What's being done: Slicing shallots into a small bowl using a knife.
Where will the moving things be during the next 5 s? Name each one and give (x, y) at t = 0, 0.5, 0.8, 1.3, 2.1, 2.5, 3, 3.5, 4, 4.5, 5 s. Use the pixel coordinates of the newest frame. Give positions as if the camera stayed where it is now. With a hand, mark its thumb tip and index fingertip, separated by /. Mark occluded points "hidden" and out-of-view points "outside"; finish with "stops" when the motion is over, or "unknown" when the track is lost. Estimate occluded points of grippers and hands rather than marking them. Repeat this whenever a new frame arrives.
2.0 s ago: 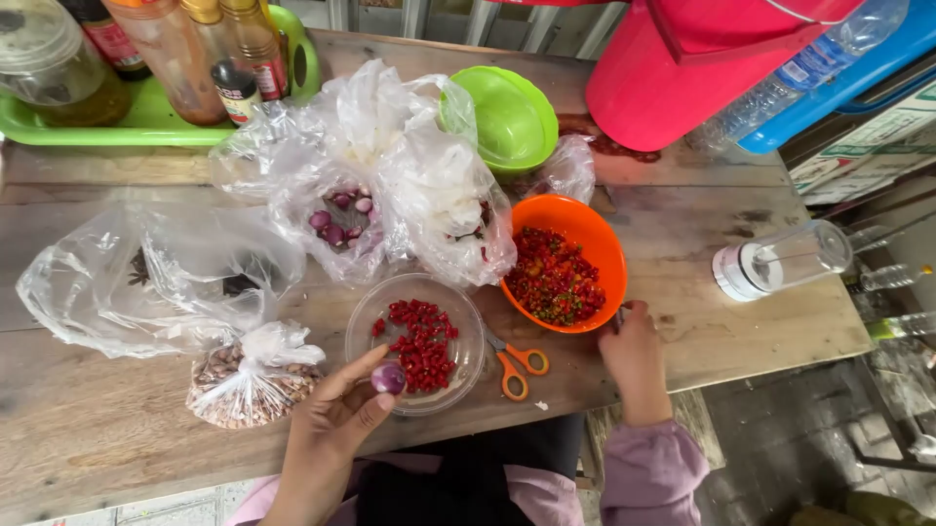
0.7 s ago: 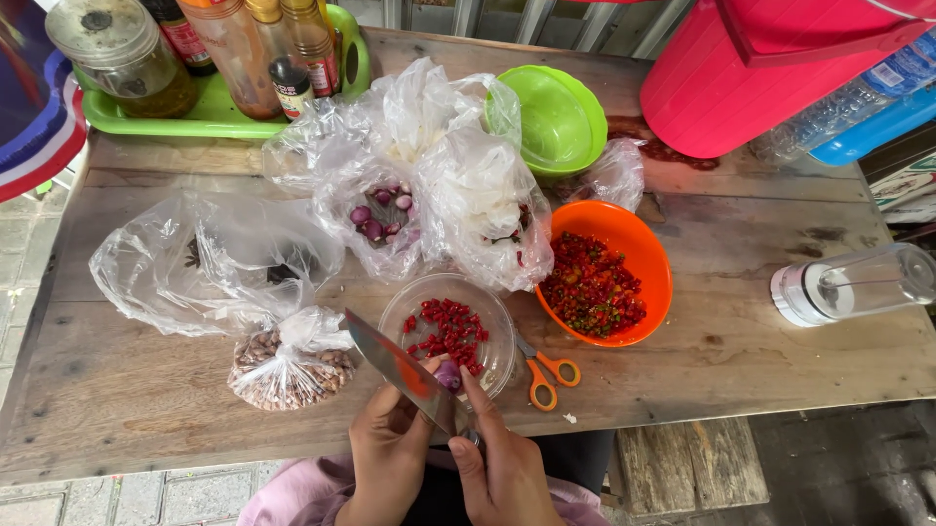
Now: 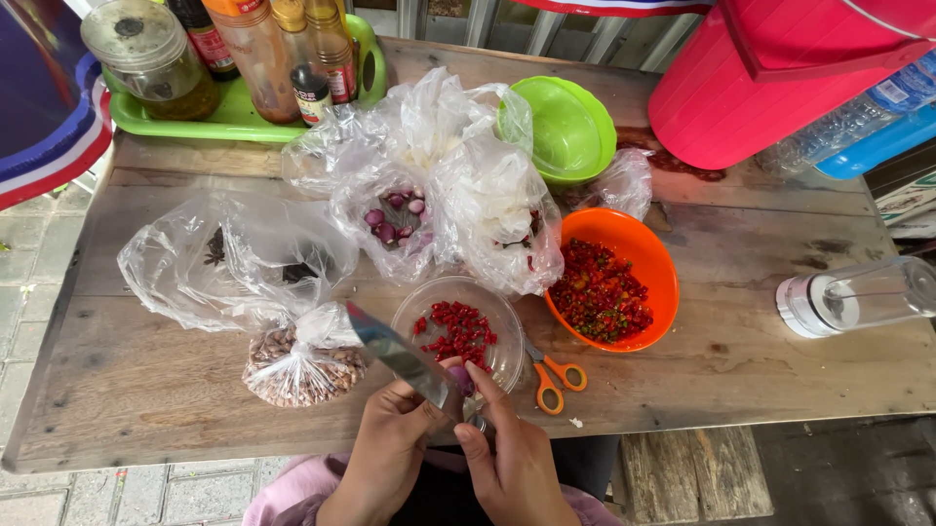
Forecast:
steel kitchen knife with dark handle: (436, 386) (430, 393) (435, 386) (447, 373) (491, 353) (478, 350) (467, 355) (474, 361) (467, 356) (451, 373) (447, 371)
large purple shallot: (459, 380) (455, 381) (457, 380) (459, 376) (451, 379) (447, 375) (450, 369) (453, 375) (435, 371) (443, 377) (453, 377)
left hand: (450, 398)/(456, 371) (446, 401)/(448, 394) (451, 403)/(452, 380) (450, 397)/(441, 370) (444, 386)/(452, 357) (437, 380)/(445, 356) (437, 374)/(451, 350) (445, 381)/(451, 355) (425, 382)/(431, 349) (443, 383)/(450, 353) (445, 395)/(438, 371)
right hand: (464, 426)/(475, 366) (462, 438)/(472, 373) (467, 430)/(470, 369) (470, 412)/(470, 365) (514, 369)/(493, 385) (501, 375)/(477, 356) (493, 401)/(474, 360) (489, 392)/(475, 356) (489, 383)/(485, 339) (474, 420)/(470, 358) (470, 425)/(461, 371)

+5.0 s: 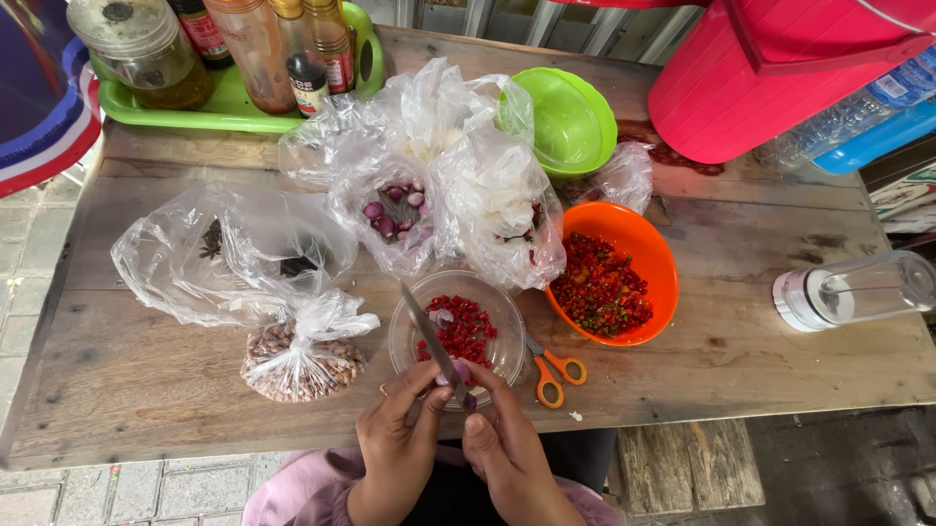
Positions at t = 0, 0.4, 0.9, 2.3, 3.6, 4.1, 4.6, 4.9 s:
steel kitchen knife with dark handle: (448, 367) (450, 366) (462, 351) (447, 369) (438, 378) (433, 381) (436, 375) (447, 379)
large purple shallot: (453, 373) (458, 382) (463, 395) (463, 384) (450, 374) (456, 379) (461, 378) (467, 381)
left hand: (446, 390)/(439, 367) (445, 396)/(440, 370) (449, 411)/(463, 388) (453, 401)/(444, 376) (446, 380)/(446, 359) (442, 384)/(451, 373) (446, 384)/(450, 366) (451, 387)/(456, 372)
right hand: (471, 420)/(462, 366) (472, 412)/(464, 390) (478, 384)/(461, 382) (470, 414)/(462, 379) (465, 417)/(456, 352) (457, 415)/(458, 368) (458, 417)/(463, 353) (473, 423)/(469, 354)

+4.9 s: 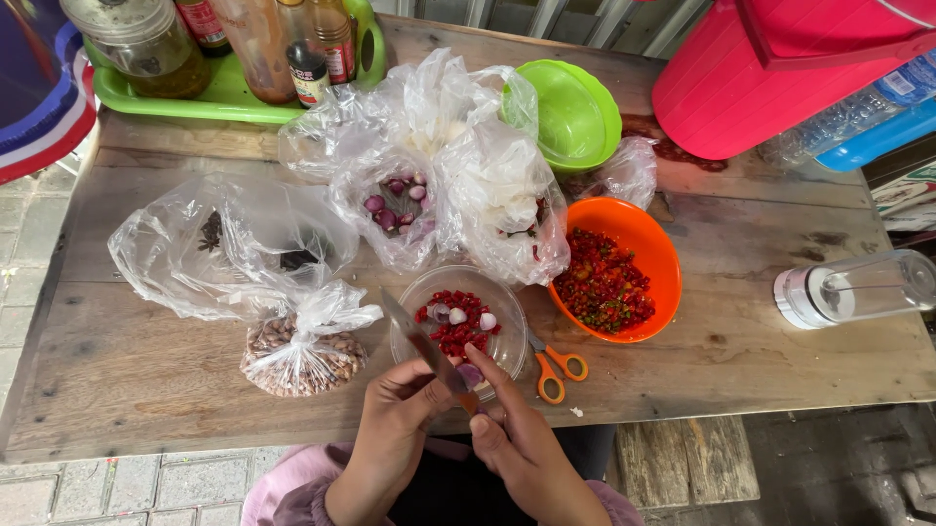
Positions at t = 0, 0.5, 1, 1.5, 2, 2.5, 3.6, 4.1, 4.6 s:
steel kitchen knife with dark handle: (448, 374) (445, 379) (441, 367) (445, 351) (448, 344) (494, 338) (489, 355) (500, 342) (522, 351)
large purple shallot: (468, 376) (462, 376) (462, 373) (470, 370) (470, 368) (449, 353) hidden hidden hidden
left hand: (452, 382)/(456, 366) (445, 378)/(451, 371) (446, 380)/(445, 374) (452, 374)/(450, 356) (454, 382)/(450, 365) (449, 363)/(447, 337) (393, 215)/(397, 219) (365, 236)/(387, 219) (361, 260)/(382, 258)
right hand: (474, 418)/(470, 349) (474, 423)/(466, 356) (463, 412)/(466, 361) (460, 387)/(463, 339) (462, 382)/(463, 369) (506, 347)/(477, 332) (502, 353)/(488, 300) (506, 361)/(502, 313) (529, 373)/(519, 323)

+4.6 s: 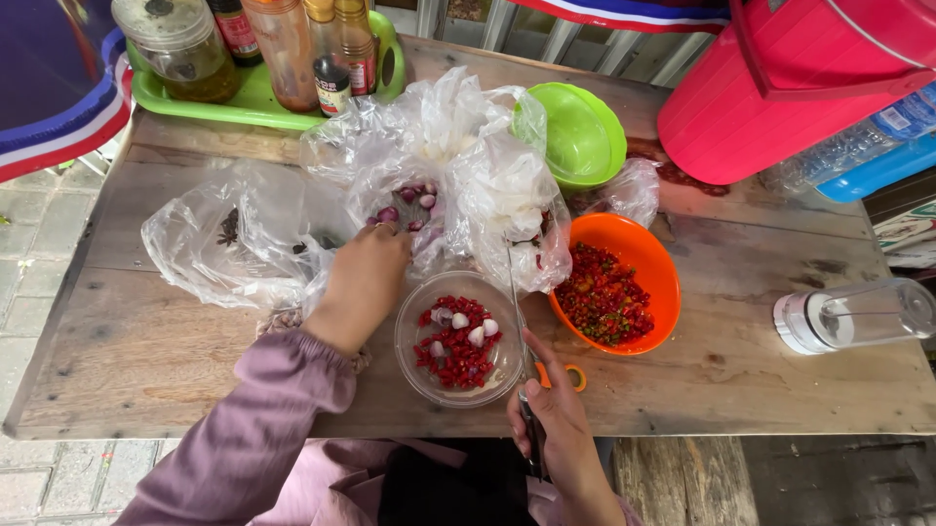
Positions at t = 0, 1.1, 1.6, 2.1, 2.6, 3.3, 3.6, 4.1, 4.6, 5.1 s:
steel kitchen knife with dark handle: (524, 358) (463, 372) (465, 351) (469, 352) (486, 357) (499, 349) (483, 346) (472, 352) (460, 360) (469, 350)
purple shallot: hidden (477, 368) (478, 371) (470, 367) (457, 359) (444, 369) (439, 349) (455, 352) (468, 366) (479, 372)
left hand: (372, 264)/(392, 264) (467, 385)/(467, 366) (469, 390)/(467, 375) (464, 384)/(465, 370) (456, 374)/(451, 351) (454, 387)/(445, 354) (442, 368)/(438, 339) (455, 373)/(449, 338) (460, 386)/(454, 365) (469, 388)/(469, 366)
right hand: (529, 378)/(522, 332) (488, 417)/(479, 361) (486, 404)/(473, 371) (482, 384)/(460, 379) (505, 364)/(458, 358) (509, 361)/(493, 355) (492, 366)/(496, 357) (490, 394)/(482, 343) (480, 404)/(472, 361) (485, 390)/(470, 369)

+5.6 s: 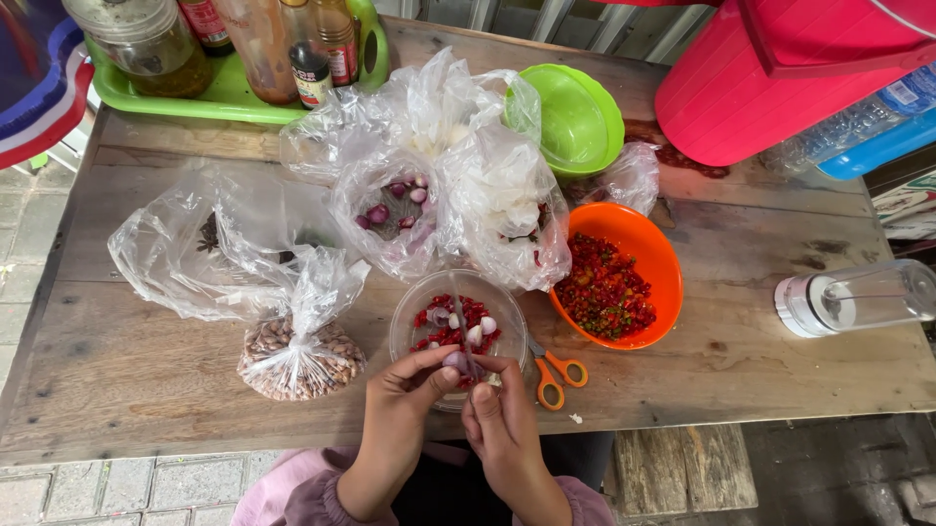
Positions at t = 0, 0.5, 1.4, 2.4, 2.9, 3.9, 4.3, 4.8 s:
steel kitchen knife with dark handle: (468, 355) (481, 347) (445, 377) (450, 364) (448, 352) (479, 370) (489, 367) (499, 358)
purple shallot: (456, 362) (419, 349) (461, 371) (464, 372) (467, 372) (470, 384) (467, 380) (459, 394)
left hand: (456, 372)/(455, 347) (426, 366)/(412, 318) (453, 376)/(458, 373) (453, 379)/(449, 371) (454, 384)/(450, 379) (470, 403)/(470, 388) (463, 395)/(464, 373) (467, 404)/(459, 386)
right hand: (480, 385)/(464, 366) (495, 371)/(500, 322) (474, 424)/(470, 358) (465, 403)/(465, 364) (463, 396)/(466, 362) (492, 391)/(476, 395) (507, 374)/(471, 365) (514, 366)/(491, 363)

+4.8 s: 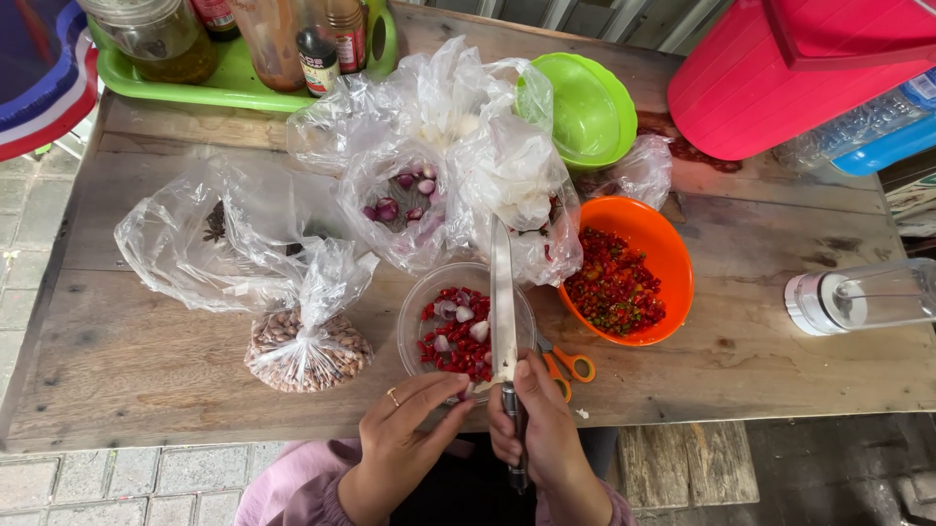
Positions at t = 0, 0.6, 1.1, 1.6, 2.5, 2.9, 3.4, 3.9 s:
steel kitchen knife with dark handle: (505, 354) (526, 360) (524, 361) (536, 366) (471, 371) (464, 372) (465, 360) (483, 339)
small pale purple shallot: (426, 186) (426, 186) hidden hidden (479, 367) (478, 372) (474, 379) (460, 378)
left hand: (472, 400)/(464, 382) (429, 258)/(432, 218) (398, 201)/(405, 204) (405, 188)/(419, 180) (478, 375)/(486, 364) (473, 380)/(478, 369) (468, 394)/(461, 374) (464, 390)/(462, 367)
right hand: (520, 362)/(496, 358) (541, 376)/(530, 325) (537, 381)/(524, 341) (548, 384)/(534, 343) (497, 418)/(484, 354) (491, 424)/(480, 362) (487, 408)/(473, 373) (495, 375)/(496, 338)

